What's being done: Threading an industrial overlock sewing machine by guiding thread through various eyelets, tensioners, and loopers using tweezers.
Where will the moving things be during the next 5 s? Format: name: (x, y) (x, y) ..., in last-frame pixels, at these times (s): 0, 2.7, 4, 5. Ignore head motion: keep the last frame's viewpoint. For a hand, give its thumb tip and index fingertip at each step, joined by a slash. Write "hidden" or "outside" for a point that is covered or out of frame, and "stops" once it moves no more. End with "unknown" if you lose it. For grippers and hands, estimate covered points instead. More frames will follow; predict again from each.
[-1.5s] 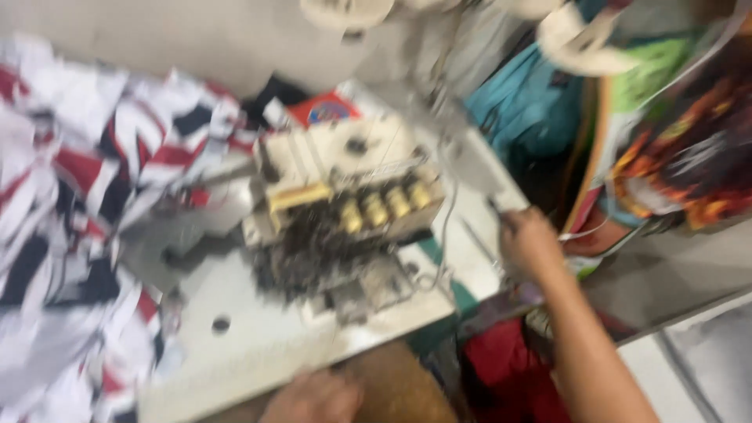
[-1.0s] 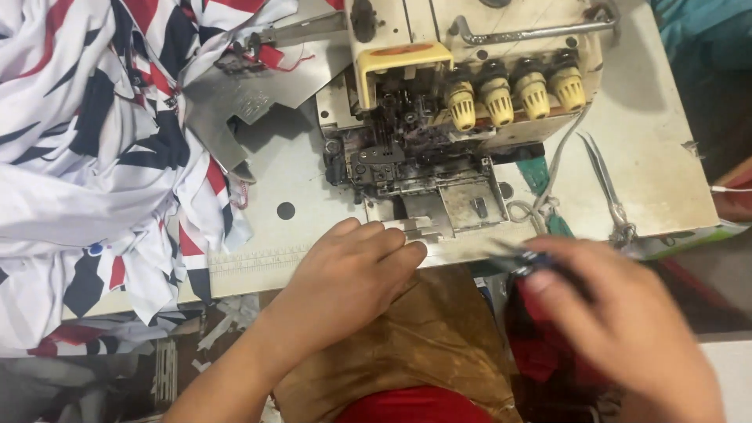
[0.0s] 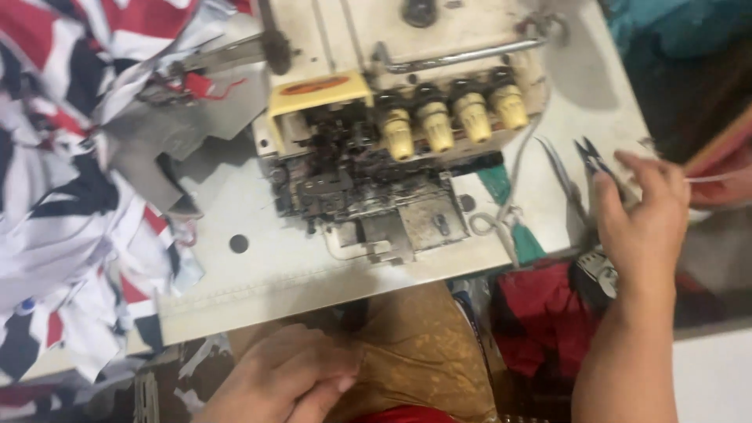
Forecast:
curved metal tweezers on a cord: (564, 182) (503, 240) (405, 311) (379, 183)
thin sewing thread: hidden (344, 268) (360, 281) (354, 164)
left hand: (353, 376)/(355, 367) (316, 279)/(319, 279) (356, 290)/(360, 286) (238, 275)/(247, 259)
right hand: (599, 179)/(612, 155) (523, 250)/(510, 225) (404, 330)/(394, 300) (378, 196)/(370, 187)

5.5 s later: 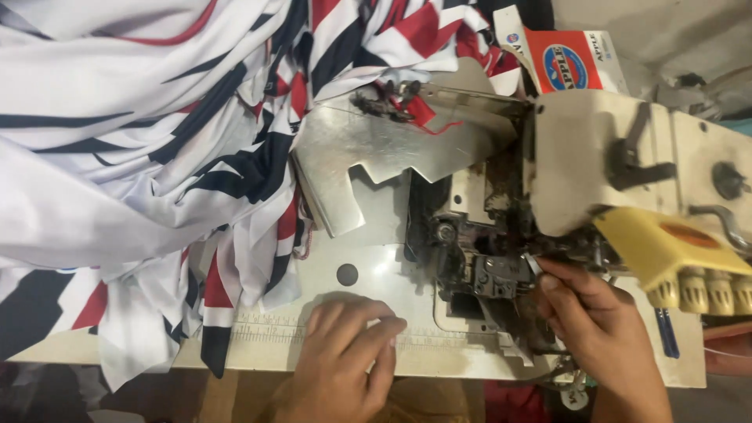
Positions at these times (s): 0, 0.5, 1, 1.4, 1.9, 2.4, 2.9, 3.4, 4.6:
curved metal tweezers on a cord: (536, 268) (553, 270) (557, 268) (541, 263) (543, 268) (554, 303) (511, 266) (515, 260) (524, 253)
left hand: (389, 340)/(401, 327) (379, 328)/(388, 326) (364, 329)/(371, 331) (367, 340)/(373, 332) (370, 346)/(374, 334) (369, 348)/(373, 337) (357, 353)/(365, 346) stops
right hand: (551, 285)/(537, 267) (563, 285)/(563, 271) (570, 280)/(567, 270) (549, 283)/(550, 263) (548, 287)/(549, 271) (560, 342)/(571, 315) (526, 290)/(559, 300) (528, 276)/(562, 294) (579, 281)/(567, 293)

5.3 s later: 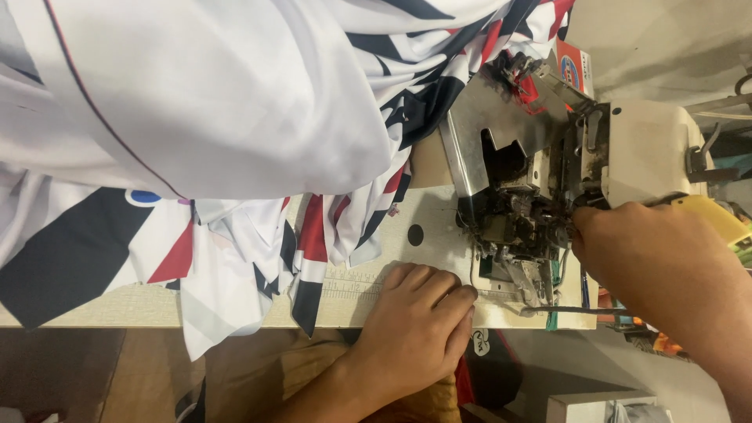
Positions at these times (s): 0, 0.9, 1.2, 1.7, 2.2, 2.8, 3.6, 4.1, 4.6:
curved metal tweezers on a cord: (569, 221) (613, 270) (623, 288) (626, 340) hidden hidden hidden hidden (657, 319)
thin sewing thread: hidden (581, 232) (618, 261) (612, 170) (594, 106) (587, 82) (588, 64) (610, 63) (579, 214)
left hand: (471, 310)/(469, 304) (615, 275)/(627, 214) (636, 266)/(638, 263) (591, 163)/(592, 162) (588, 83)/(577, 102) (570, 67)/(566, 74) outside/(592, 14) outside/(606, 5) (567, 205)/(554, 216)
right hand: (631, 243)/(614, 251) (634, 300)/(638, 288) (634, 327)/(645, 310) (667, 322)/(660, 328) (649, 204)/(651, 208) (588, 102)/(589, 102) unknown

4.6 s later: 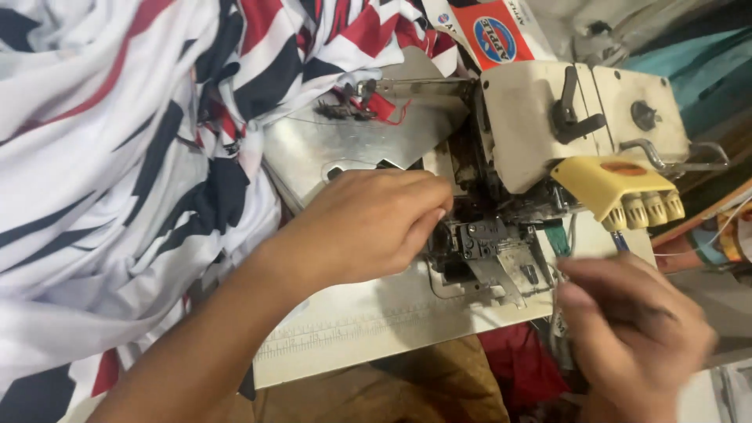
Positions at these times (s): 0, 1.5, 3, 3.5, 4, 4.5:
curved metal tweezers on a cord: (611, 296) (545, 262) (495, 231) (500, 216) stops
left hand: (432, 212)/(433, 224) (413, 220)/(409, 237) (402, 180)/(445, 178) (381, 156)/(425, 159) stops
right hand: (561, 281)/(568, 264) (551, 295)/(545, 246) (513, 249)/(507, 226) (513, 231)/(523, 230) stops

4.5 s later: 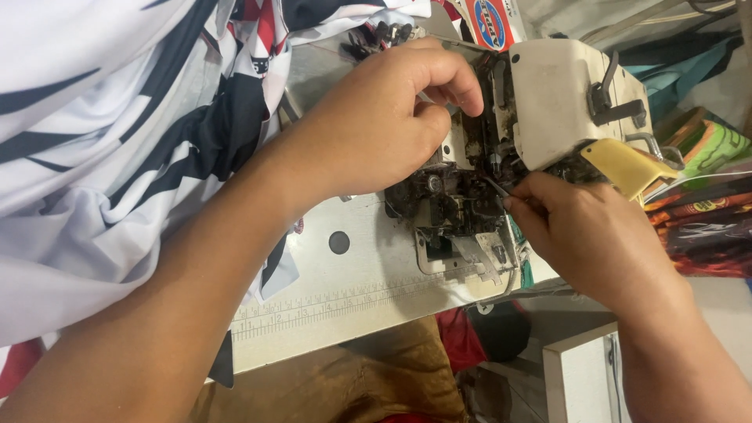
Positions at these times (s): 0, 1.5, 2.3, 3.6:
curved metal tweezers on a cord: (501, 190) (501, 193) (505, 198) (504, 205)

